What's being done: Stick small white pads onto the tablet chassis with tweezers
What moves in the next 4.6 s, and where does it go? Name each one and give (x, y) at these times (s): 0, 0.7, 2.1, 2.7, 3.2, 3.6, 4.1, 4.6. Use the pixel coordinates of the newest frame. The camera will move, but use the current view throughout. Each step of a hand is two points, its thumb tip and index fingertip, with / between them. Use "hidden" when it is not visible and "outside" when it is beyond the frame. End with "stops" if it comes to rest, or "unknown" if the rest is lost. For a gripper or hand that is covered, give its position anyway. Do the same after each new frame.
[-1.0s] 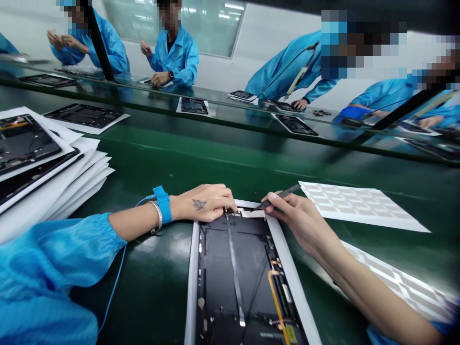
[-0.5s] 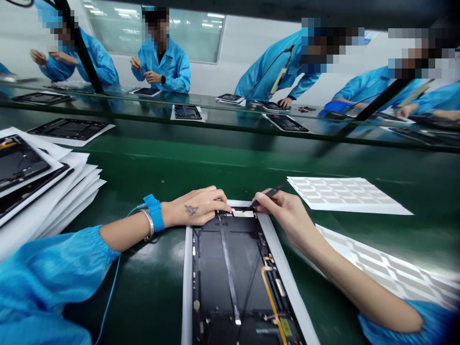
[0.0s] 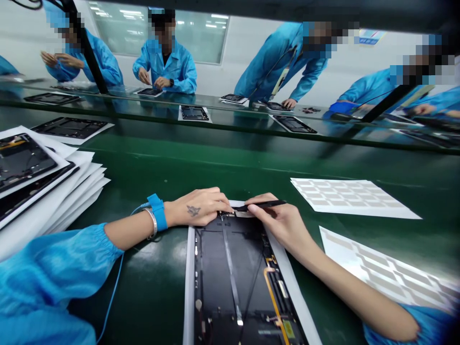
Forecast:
black tweezers: (262, 204) (261, 213) (291, 199) hidden hidden hidden hidden (276, 200)
left hand: (217, 209)/(233, 214) (217, 208)/(232, 214) (229, 212)/(255, 213) (220, 202)/(229, 208) (216, 207)/(227, 207) (216, 206)/(227, 208) (218, 206)/(227, 209) (225, 205)/(219, 205)
right hand: (249, 205)/(244, 210) (248, 213)/(242, 215) (279, 197)/(271, 201) (240, 211)/(235, 215) (255, 211)/(253, 217) (257, 227)/(241, 222) (246, 220)/(231, 216) (265, 195)/(259, 200)

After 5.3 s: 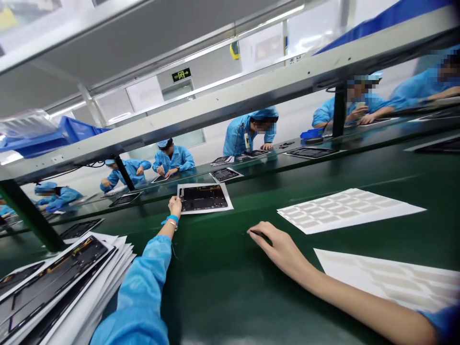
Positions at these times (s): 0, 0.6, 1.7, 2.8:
black tablet chassis on white sheet: (204, 197) (191, 203) stops
left hand: (185, 195)/(181, 193) (254, 265)/(261, 240) (255, 269)/(260, 240) (255, 270)/(260, 241)
right hand: (251, 233)/(248, 237) (252, 260)/(240, 259) (256, 262)/(247, 265) (256, 263)/(248, 266)

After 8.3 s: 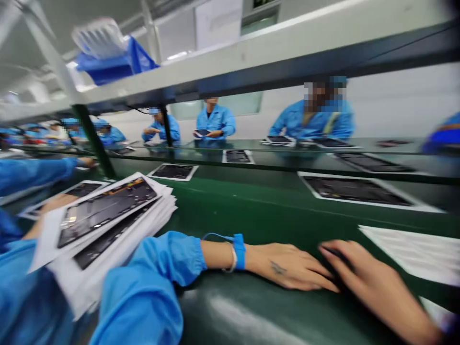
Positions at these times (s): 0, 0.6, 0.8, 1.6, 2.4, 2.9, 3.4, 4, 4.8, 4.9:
black tweezers: (338, 255) hidden hidden hidden hidden hidden hidden outside outside (364, 245)
black tablet chassis on white sheet: (357, 191) (346, 187) (339, 187) (321, 185) (312, 248) (301, 329) stops
small white pad: hidden hidden hidden hidden hidden hidden outside outside (401, 300) (330, 264)
left hand: (318, 289)/(333, 288) (323, 289)/(342, 294) (324, 289)/(343, 295) (312, 263)/(322, 263) unknown
right hand: (327, 253)/(320, 256) (301, 188)/(305, 183) (303, 189)/(307, 184) (282, 189)/(283, 184) unknown

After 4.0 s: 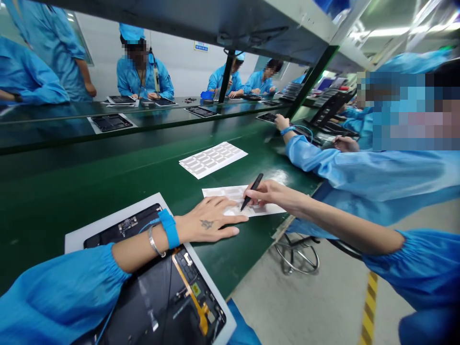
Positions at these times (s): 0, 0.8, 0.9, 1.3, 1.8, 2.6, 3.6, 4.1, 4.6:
black tweezers: (252, 192) (195, 186) (153, 192) (142, 196) (142, 196) (141, 197) (141, 206) (138, 210) (163, 193)
small white pad: (236, 211) (178, 215) (145, 221) (140, 221) (142, 221) stops
left hand: (238, 231)/(247, 219) (110, 225)/(122, 220) (104, 232)/(119, 226) (110, 238)/(130, 229) (112, 238)/(131, 229) (111, 238)/(131, 227) (110, 237)/(133, 227) (109, 237)/(132, 228) (117, 236)/(137, 225)
right hand: (242, 192)/(245, 200) (182, 194)/(187, 197) (139, 199)/(155, 202) (127, 200)/(146, 206) (128, 200)/(146, 207) (126, 201)/(145, 207) (126, 212)/(138, 218) (123, 218)/(134, 223) (149, 197)/(160, 201)

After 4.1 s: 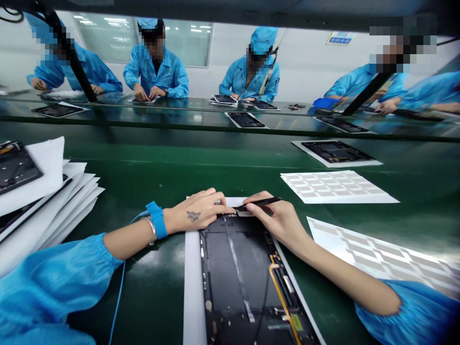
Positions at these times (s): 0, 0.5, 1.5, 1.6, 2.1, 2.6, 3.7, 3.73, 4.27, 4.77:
black tweezers: (259, 202) (286, 197) (266, 201) (251, 207) hidden hidden hidden hidden (315, 181) (309, 180)
black tablet chassis on white sheet: (243, 271) (243, 271) (243, 271) (243, 271) (243, 271) (243, 271) (243, 271) (243, 271) (239, 239) (196, 139)
small white pad: (246, 213) (244, 214) (244, 214) (244, 214) (244, 214) (244, 214) (244, 214) (244, 214) (239, 184) hidden
left hand: (215, 211)/(232, 213) (221, 213)/(238, 213) (228, 212)/(247, 215) (223, 213)/(238, 216) (219, 215)/(226, 220) (220, 215)/(232, 217) (222, 210)/(232, 212) (223, 209)/(232, 211) (217, 176)/(212, 181) (176, 133)/(170, 125)
right hand: (246, 203)/(245, 211) (274, 195)/(271, 202) (264, 202)/(256, 206) (251, 207)/(246, 213) (242, 213)/(238, 219) (256, 219)/(244, 218) (251, 215)/(238, 217) (252, 214)/(240, 218) (304, 173)/(289, 178) (297, 175)/(287, 181)

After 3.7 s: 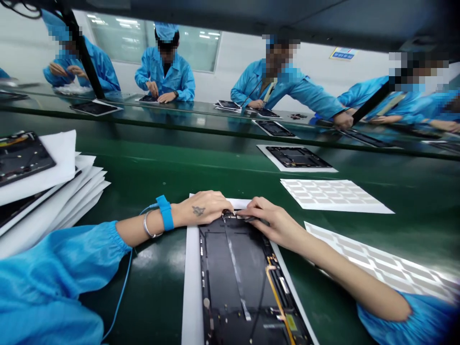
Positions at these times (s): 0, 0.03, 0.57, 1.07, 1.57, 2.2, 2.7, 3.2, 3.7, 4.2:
black tweezers: hidden hidden (314, 186) (308, 185) hidden hidden hidden outside outside (447, 263)
black tablet chassis on white sheet: (241, 274) (241, 274) (244, 241) (202, 139) (176, 141) stops
black tablet chassis on white sheet: (296, 157) (296, 157) (296, 157) (296, 157) (289, 153) hidden hidden (256, 269) (249, 289) (249, 289)
small white pad: (241, 215) (241, 215) (241, 185) hidden hidden hidden hidden hidden hidden hidden
left hand: (223, 209)/(232, 212) (224, 208)/(232, 211) (220, 177)/(214, 181) (183, 133)/(177, 125) (214, 178)/(216, 170) (215, 181)/(218, 173) unknown
right hand: (250, 216)/(238, 217) (251, 215)/(240, 218) (304, 177)/(289, 182) (297, 179)/(287, 185) (256, 162)/(257, 159) unknown

